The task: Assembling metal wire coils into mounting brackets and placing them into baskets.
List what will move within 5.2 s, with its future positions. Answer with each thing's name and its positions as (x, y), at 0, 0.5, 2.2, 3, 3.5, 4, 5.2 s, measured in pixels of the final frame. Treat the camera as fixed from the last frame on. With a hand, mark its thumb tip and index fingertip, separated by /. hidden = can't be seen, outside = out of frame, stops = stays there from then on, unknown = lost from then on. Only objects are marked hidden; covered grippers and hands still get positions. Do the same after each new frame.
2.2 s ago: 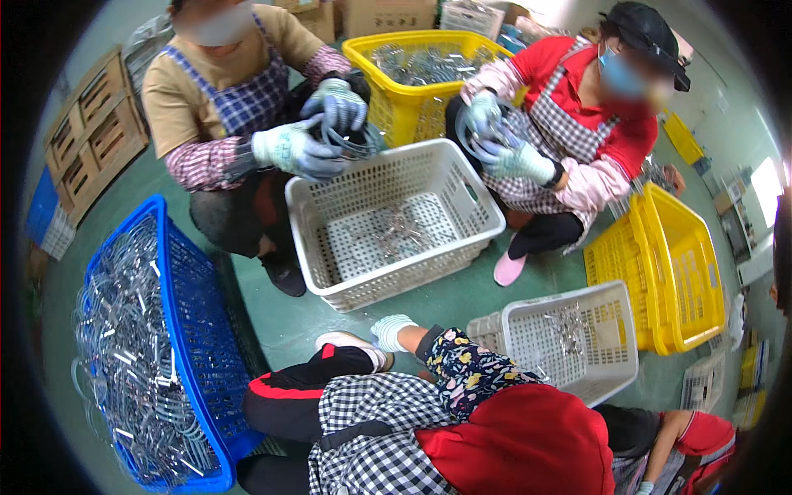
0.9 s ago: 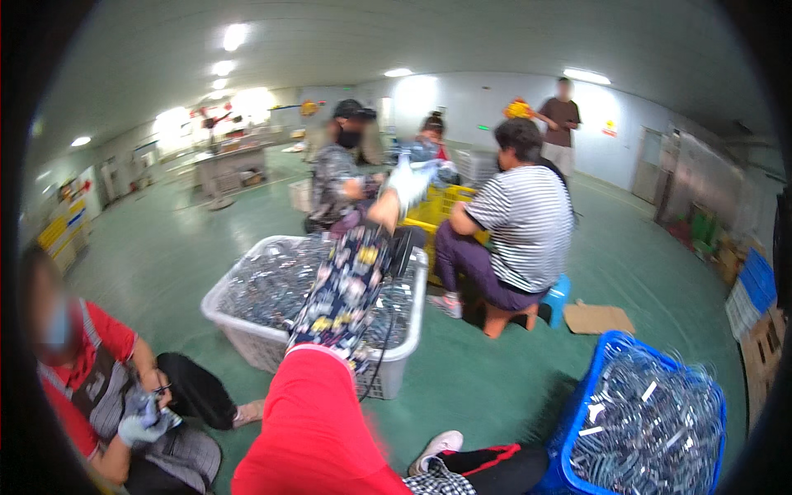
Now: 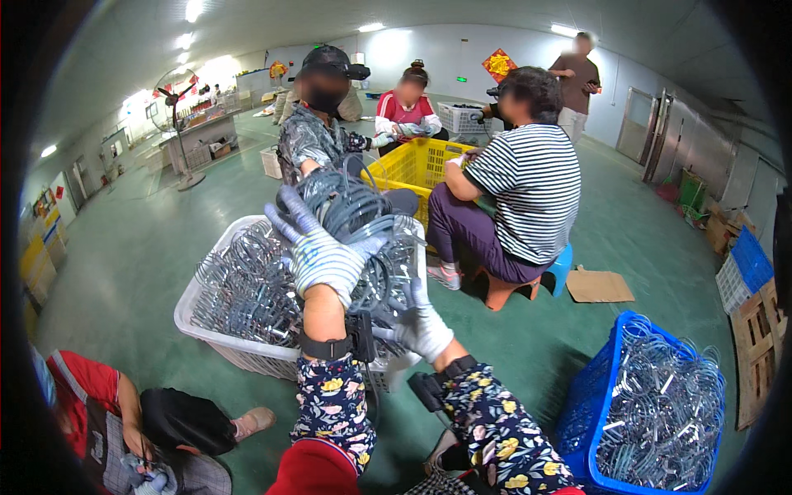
large bundle of blue-grey wire rings: (340, 210) (337, 249) hidden hidden hidden outside hidden
left hand: (375, 240)/(273, 191) (332, 248)/(282, 196) unknown
right hand: (419, 283)/(394, 284) (364, 275)/(381, 240) unknown

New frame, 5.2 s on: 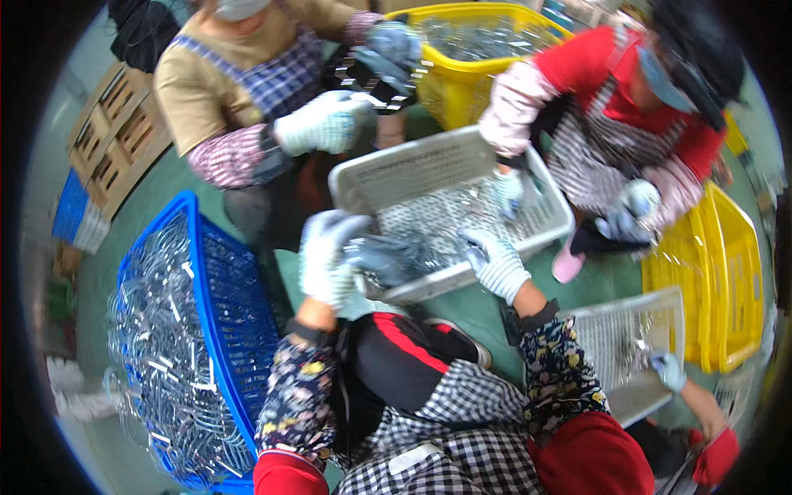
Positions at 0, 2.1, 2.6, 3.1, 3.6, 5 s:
small bunch of blue-grey wire rings: (381, 257) (373, 390) (354, 389) (314, 412) (375, 400) (371, 405)
left hand: (354, 250)/(357, 225) (384, 361)/(394, 353) (335, 337)/(357, 335) (288, 370)/(308, 360) (363, 361)/(375, 350) (353, 361)/(360, 348)
right hand: (464, 254)/(454, 237) (633, 337)/(634, 325) (571, 370)/(572, 370) (541, 385)/(542, 383) (592, 349)/(595, 352) (595, 323)/(598, 319)

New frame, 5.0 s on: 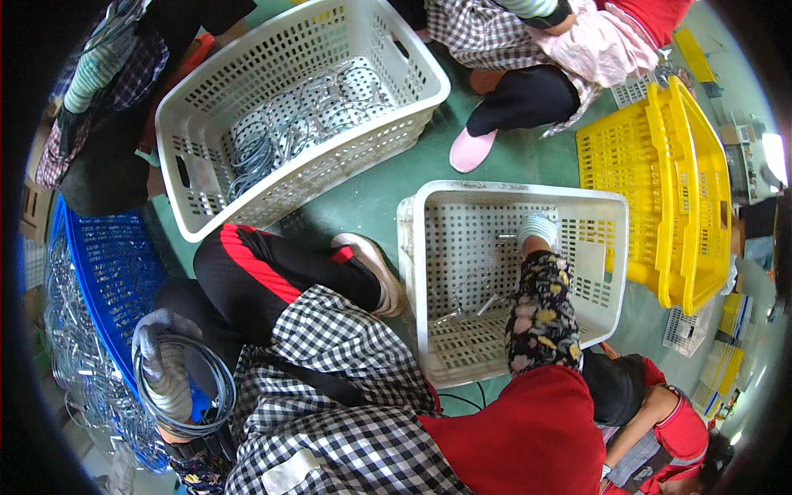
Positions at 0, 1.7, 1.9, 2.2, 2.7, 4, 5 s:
small bunch of blue-grey wire rings: (186, 384) (169, 374) (168, 374) (153, 367) (177, 363) (187, 397) (180, 377)
three-pronged metal bracket: hidden (103, 303) (105, 314) (98, 304) (112, 291) (147, 320) (141, 300)
single blue-grey wire ring: hidden hidden hidden hidden (109, 319) (152, 299) (119, 289)
left hand: (146, 342)/(169, 318) (124, 313)/(126, 297) (123, 318)/(122, 304) (115, 309)/(114, 301) (148, 312)/(141, 318) (147, 344)/(150, 326) (149, 313)/(168, 316)
right hand: (523, 227)/(528, 223) (129, 330)/(103, 305) (117, 332)/(109, 317) (150, 339)/(150, 327) (64, 265)/(71, 252) (129, 242)/(131, 222) (160, 343)/(126, 247)

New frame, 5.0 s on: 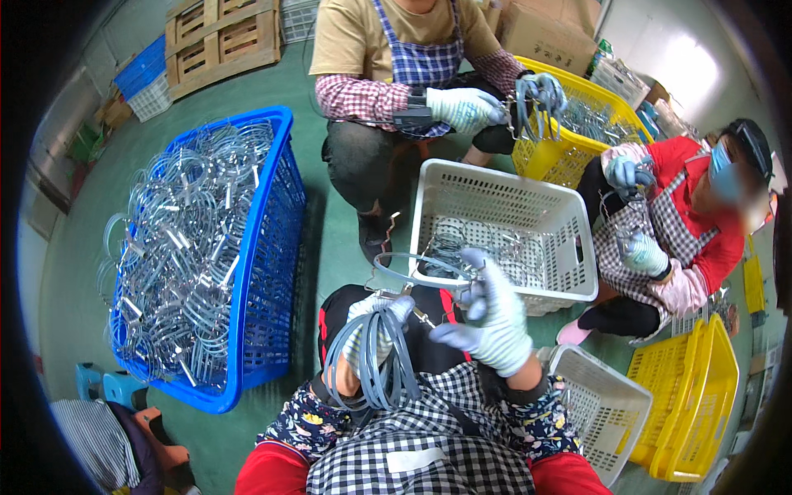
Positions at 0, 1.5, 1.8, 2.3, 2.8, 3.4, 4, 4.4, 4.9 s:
small bunch of blue-grey wire rings: (372, 361) (365, 361) (355, 357) (382, 370) (386, 386) (381, 389) (374, 393) (380, 391) (373, 375)
three-pronged metal bracket: (401, 287) (389, 271) (375, 266) (395, 287) (417, 318) (412, 329) (411, 322) (416, 314) (401, 288)
single blue-grey wire ring: (424, 270) (399, 268) (386, 263) (405, 291) (430, 321) (428, 323) (423, 329) (424, 325) (401, 290)
single blue-grey wire ring: hidden hidden (412, 333) (425, 285) (445, 311) (454, 308) (445, 318) (439, 305) (405, 274)
left hand: (408, 302)/(411, 316) (400, 306)/(406, 304) (376, 301)/(395, 299) (388, 314)/(388, 306) (400, 332)/(401, 326) (405, 342)/(404, 331) (399, 346)/(400, 330) (406, 334)/(408, 331) (395, 308)/(404, 328)
right hand: (434, 331)/(469, 260) (399, 369)/(398, 356) (429, 325)/(426, 328) (482, 261)/(477, 239) (483, 277)/(479, 254) (475, 255)/(463, 241) (465, 281)/(455, 267) (467, 280)/(460, 269) (439, 325)/(462, 288)

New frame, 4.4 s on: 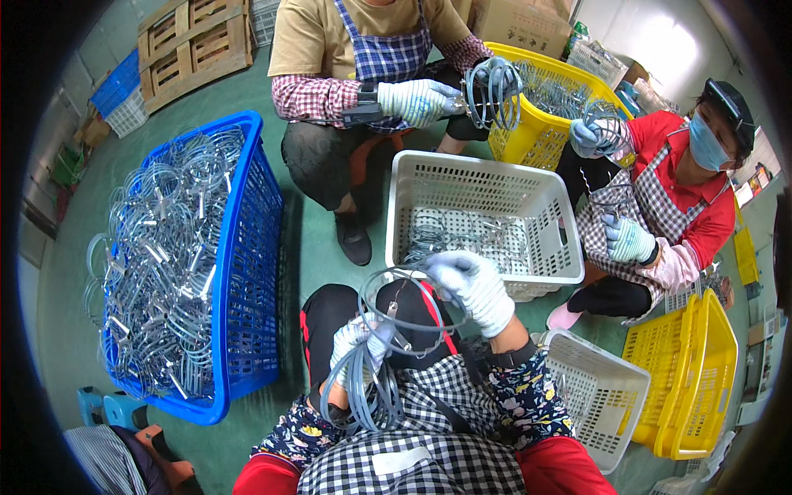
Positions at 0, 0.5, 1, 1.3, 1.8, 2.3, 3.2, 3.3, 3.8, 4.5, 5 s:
small bunch of blue-grey wire rings: (363, 390) (353, 375) (360, 373) (366, 384) (358, 394) (359, 391) (354, 388) (352, 377) (352, 349) (337, 358) (350, 389)
three-pronged metal bracket: (394, 309) (373, 283) (386, 282) (395, 296) (389, 315) (390, 313) (399, 306) (388, 275) (367, 250) (359, 256) (390, 305)
single blue-grey wire ring: (402, 319) (374, 286) (390, 287) (403, 304) (399, 320) (399, 319) (404, 313) (397, 301) (369, 254) (362, 262) (394, 311)
single blue-grey wire ring: (415, 298) (375, 269) (391, 269) (408, 293) (404, 310) (403, 310) (408, 302) (400, 289) (372, 241) (362, 249) (400, 300)
single blue-grey wire ring: hidden hidden (419, 330) (426, 275) (425, 293) (418, 297) (412, 291) (405, 278) (376, 227) (363, 238) (404, 289)
single blue-grey wire ring: hidden hidden hidden hidden hidden hidden hidden hidden hidden (380, 335) (424, 257)
left hand: (384, 330)/(387, 326) (368, 305)/(382, 324) (384, 318)/(389, 317) (389, 328)/(391, 316) (384, 336)/(382, 326) (389, 337)/(385, 324) (386, 330)/(390, 331) (379, 314)/(384, 322) (375, 287)/(379, 296) (374, 309)/(378, 304) (379, 335)/(383, 326)
right hand: (441, 270)/(434, 259) (414, 320)/(436, 279) (455, 311)/(453, 295) (475, 244)/(472, 231) (453, 273)/(452, 266) (453, 271)/(451, 262) (466, 264)/(463, 259) (437, 335)/(439, 324) (369, 390)/(371, 373) (405, 357)/(410, 337) (472, 239)/(467, 221)

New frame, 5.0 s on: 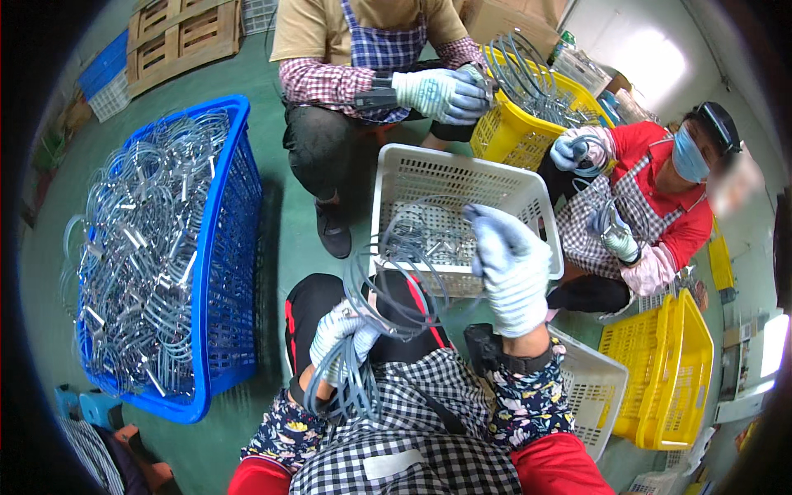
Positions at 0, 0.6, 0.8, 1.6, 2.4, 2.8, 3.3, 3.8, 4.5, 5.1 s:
small bunch of blue-grey wire rings: (344, 381) (349, 386) (348, 394) (322, 370) (179, 321) (152, 179) hidden hidden (275, 330) (297, 329)
three-pronged metal bracket: (386, 295) (383, 305) (389, 320) (368, 270) (147, 238) (150, 126) hidden hidden hidden hidden
single blue-grey wire ring: (390, 301) (387, 311) (393, 329) (367, 286) hidden hidden hidden hidden hidden hidden
single blue-grey wire ring: (396, 290) (393, 299) (400, 318) (369, 267) hidden hidden hidden hidden hidden hidden
single blue-grey wire ring: (401, 278) (400, 289) (407, 309) (372, 251) hidden hidden hidden hidden hidden hidden
single blue-grey wire ring: (431, 245) (419, 277) (425, 293) (377, 237) hidden hidden hidden hidden hidden hidden
left hand: (375, 325)/(379, 316) (360, 318)/(363, 298) (360, 333)/(370, 322) (349, 305)/(360, 336) (184, 259)/(191, 238) (158, 146)/(158, 138) (172, 130)/(167, 124) (159, 196)/(155, 181) (294, 254)/(304, 242) (312, 258)/(320, 247)
right hand: (479, 229)/(473, 212) (462, 257)/(455, 248) (458, 252)/(449, 240) (453, 252)/(446, 246) (418, 311)/(413, 310) (427, 331)/(422, 324) (423, 340)/(421, 336) (563, 354)/(563, 349) (472, 431)/(472, 434) (513, 401)/(519, 404)

